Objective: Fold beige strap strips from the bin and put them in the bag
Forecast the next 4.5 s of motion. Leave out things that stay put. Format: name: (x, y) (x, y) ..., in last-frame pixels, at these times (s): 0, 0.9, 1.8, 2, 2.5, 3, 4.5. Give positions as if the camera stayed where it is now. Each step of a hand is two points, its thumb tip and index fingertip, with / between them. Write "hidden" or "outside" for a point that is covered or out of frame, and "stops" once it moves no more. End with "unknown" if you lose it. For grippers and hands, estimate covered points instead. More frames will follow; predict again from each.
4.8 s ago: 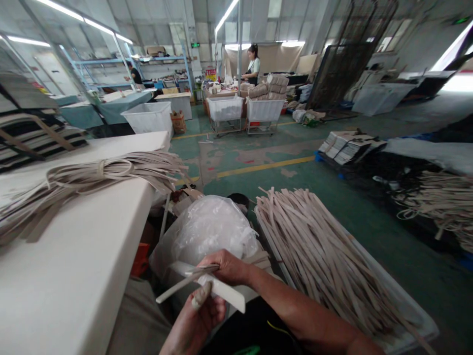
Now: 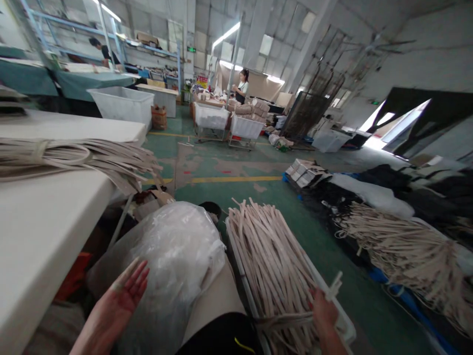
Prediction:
bunch of beige straps: hidden (219, 243) (204, 259) (185, 275) (188, 247) (186, 247) (191, 277)
clear plastic sleeve: hidden hidden hidden (162, 281) (175, 275) (173, 278) (128, 266)
left hand: (133, 272)/(139, 261) (179, 278)/(183, 277) (162, 269)/(173, 269) (166, 273)/(177, 272) (180, 278)/(186, 285) (176, 280)/(177, 288) (143, 267)/(151, 263)

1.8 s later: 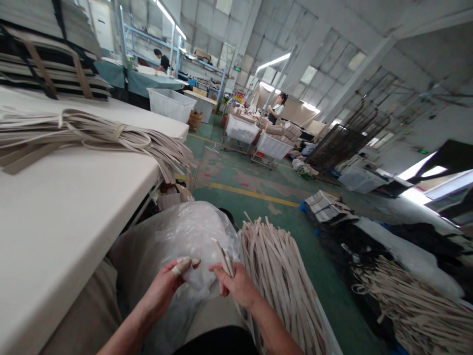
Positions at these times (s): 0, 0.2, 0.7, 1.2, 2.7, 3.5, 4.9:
bunch of beige straps: (227, 263) (206, 273) (212, 247) (210, 247) (213, 276) (234, 268) (207, 274)
beige strap strip: hidden hidden hidden hidden (189, 270) (203, 251) (178, 254)
clear plastic sleeve: hidden (188, 271) (198, 270) (195, 272) (163, 247) (187, 214) (164, 242)
left hand: (192, 260)/(197, 263) (195, 264)/(201, 268) (205, 273)/(206, 283) (201, 274)/(196, 283) (177, 252)/(178, 251) (201, 243)/(209, 240) (188, 258)/(194, 266)
right hand: (213, 271)/(208, 276) (195, 286)/(199, 290) (203, 257)/(202, 265) (201, 258)/(200, 262) (197, 284)/(196, 303) (212, 270)/(203, 283) (193, 274)/(192, 294)

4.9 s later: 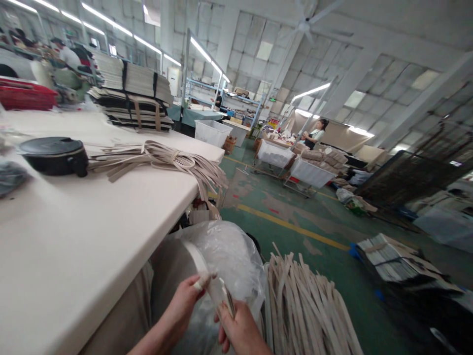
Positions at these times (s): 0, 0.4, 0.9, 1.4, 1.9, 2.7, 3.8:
bunch of beige straps: (228, 301) (228, 302) (227, 292) (248, 270) (233, 283) (299, 305) (224, 289)
beige strap strip: (204, 270) (200, 271) (206, 274) (202, 285) (202, 285) (228, 321) (212, 282)
clear plastic sleeve: (194, 254) (192, 256) (199, 265) (191, 266) (192, 273) (221, 315) (212, 282)
left hand: (214, 277)/(217, 288) (208, 269)/(213, 273) (214, 276)/(216, 293) (200, 268)/(204, 273) (204, 281)/(209, 289) (188, 275)/(192, 276) unknown
right hand: (216, 296)/(212, 319) (216, 298)/(212, 321) (216, 293)/(213, 317) (234, 270)/(225, 276) (218, 280)/(214, 295) (285, 307)/(275, 322) (214, 295)/(211, 306)

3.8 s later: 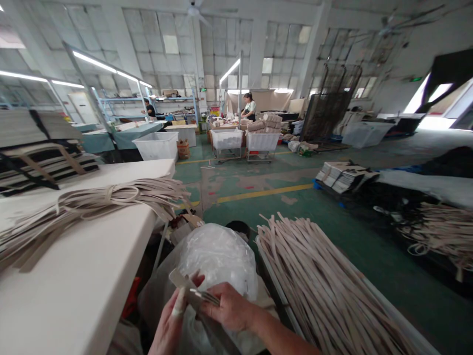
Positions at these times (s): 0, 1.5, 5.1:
bunch of beige straps: (208, 297) (213, 310) (410, 331)
beige strap strip: (194, 300) (182, 305) outside
clear plastic sleeve: (194, 300) (189, 325) hidden
right hand: (197, 312)/(202, 321) (205, 318)/(208, 317) (371, 301)/(374, 303)

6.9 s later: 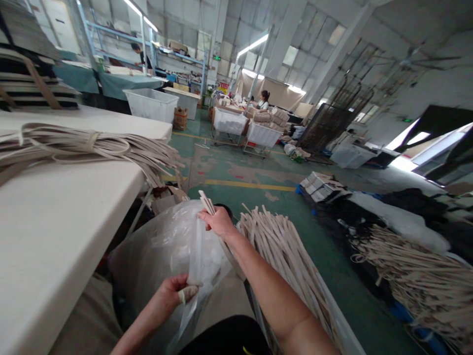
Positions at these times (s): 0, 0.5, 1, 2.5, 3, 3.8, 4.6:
bunch of beige straps: (208, 205) (207, 191) (203, 204) (190, 262) (196, 256) (190, 265) (192, 258)
beige strap strip: hidden hidden hidden (177, 262) (184, 254) (180, 270) (172, 264)
clear plastic sleeve: (196, 258) (196, 258) (189, 252) (159, 256) (158, 256) (158, 256) (139, 250)
left hand: (201, 290)/(198, 296) (203, 297)/(193, 311) (185, 268)/(181, 281) (176, 267)/(173, 270) (176, 264)/(171, 262) (169, 257)/(165, 257) (153, 256)/(152, 252)
right hand: (196, 214)/(200, 217) (196, 200)/(198, 203) (190, 214)/(193, 218) (180, 264)/(172, 279) (188, 262)/(185, 281) (186, 276)/(187, 280) (183, 272)/(187, 276)

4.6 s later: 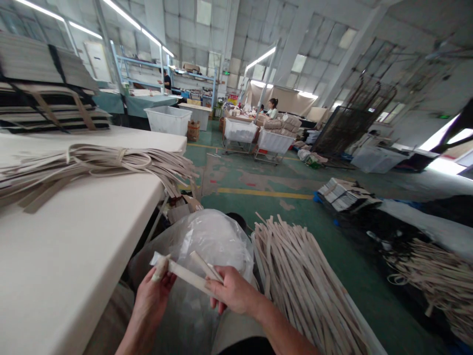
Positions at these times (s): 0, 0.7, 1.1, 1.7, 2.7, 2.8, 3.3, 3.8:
bunch of beige straps: (208, 270) (198, 273) (197, 275) (195, 268) (215, 247) (203, 271) (198, 274) (250, 273)
beige strap strip: (188, 276) (182, 275) (180, 274) (178, 262) (188, 276) (186, 272) (205, 304) (208, 306)
clear plastic sleeve: (158, 260) (157, 253) (159, 257) (167, 253) (172, 264) (175, 265) (199, 293) (204, 303)
left hand: (171, 267)/(169, 262) (177, 268)/(179, 263) (175, 269)/(175, 263) (188, 273)/(189, 271) (183, 271)/(184, 268) (185, 271)/(183, 269) (200, 293)/(199, 300) (173, 270)/(180, 265)
right hand: (200, 285)/(204, 289) (196, 283)/(198, 292) (194, 284)/(196, 294) (195, 276)/(197, 290) (200, 258)/(194, 265) (196, 278)/(197, 283) (195, 279)/(186, 274) (248, 289)/(240, 292)

